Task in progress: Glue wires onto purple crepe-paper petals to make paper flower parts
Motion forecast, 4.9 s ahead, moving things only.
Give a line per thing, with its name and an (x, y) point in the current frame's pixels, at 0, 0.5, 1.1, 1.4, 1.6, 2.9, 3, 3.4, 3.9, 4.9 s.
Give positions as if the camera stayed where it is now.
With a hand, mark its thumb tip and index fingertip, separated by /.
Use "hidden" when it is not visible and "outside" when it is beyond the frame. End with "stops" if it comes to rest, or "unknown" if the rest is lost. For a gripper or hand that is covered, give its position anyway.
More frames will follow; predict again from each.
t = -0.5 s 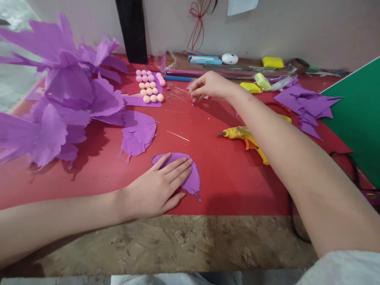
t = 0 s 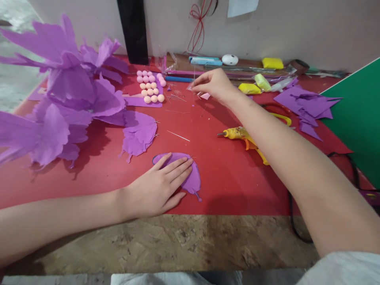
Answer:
thin silver wire: hidden hidden hidden (178, 96) (181, 92) (196, 161) (198, 166) (194, 172) (196, 172) (197, 173)
left hand: (186, 190)/(191, 170) (185, 191)/(191, 170) (185, 191)/(191, 170) (185, 191)/(191, 170) (184, 191)/(191, 170) (182, 190)/(188, 189) (182, 191)/(190, 189) (182, 189)/(185, 191) (180, 188)/(184, 191) (178, 193)/(187, 195)
right hand: (189, 95)/(186, 91) (192, 97)/(189, 95) (182, 100)/(183, 97) (182, 98)/(183, 96) (183, 95)/(183, 95) (195, 169)/(180, 150) (194, 168)/(184, 164) (194, 169)/(187, 169) (201, 169)/(194, 156) (203, 171)/(194, 161)

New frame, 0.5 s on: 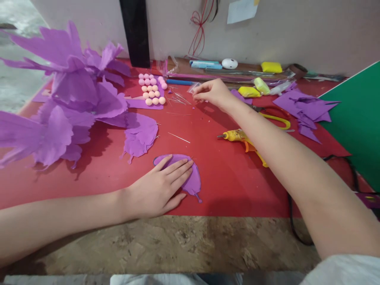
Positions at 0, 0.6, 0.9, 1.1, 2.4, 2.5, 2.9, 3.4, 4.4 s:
thin silver wire: hidden hidden (179, 98) (181, 94) (196, 163) (198, 167) (194, 173) (196, 173) (197, 174)
left hand: (185, 192)/(191, 171) (186, 192)/(192, 171) (185, 192)/(191, 171) (185, 192)/(191, 171) (183, 191)/(189, 191) (182, 192)/(190, 190) (182, 190)/(185, 192) (181, 189)/(184, 192) (179, 194)/(188, 196)
right hand: (192, 100)/(189, 97) (182, 102)/(184, 99) (183, 101)/(184, 99) (183, 97)/(184, 97) (195, 171)/(181, 152) (194, 169)/(184, 166) (195, 170)/(188, 171) (202, 170)/(195, 157) (203, 172)/(194, 162)

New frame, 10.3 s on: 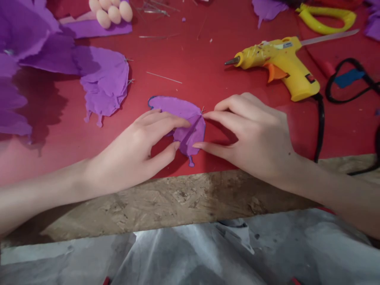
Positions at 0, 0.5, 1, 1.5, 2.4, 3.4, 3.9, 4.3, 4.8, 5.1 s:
purple crepe-paper petal: (184, 124) (186, 128) (188, 131) (189, 132) (190, 133) (196, 132) (191, 131) stops
thin silver wire: (197, 128) (194, 128) (193, 128) (193, 133) (193, 133) (193, 114) (194, 136) (196, 135) (195, 132) (195, 132)
left hand: (175, 138)/(193, 129) (173, 135)/(184, 135) (193, 143)/(177, 131) (200, 142)/(183, 126) (193, 143)/(184, 124) (201, 138)/(185, 136) (203, 143)/(190, 118) (204, 145)/(191, 115) (200, 144)/(190, 106) (197, 145)/(192, 106)
right hand: (191, 141)/(200, 121) (195, 137)/(200, 119) (195, 130)/(190, 101) (198, 128)/(184, 96) (200, 129)/(184, 99) stops

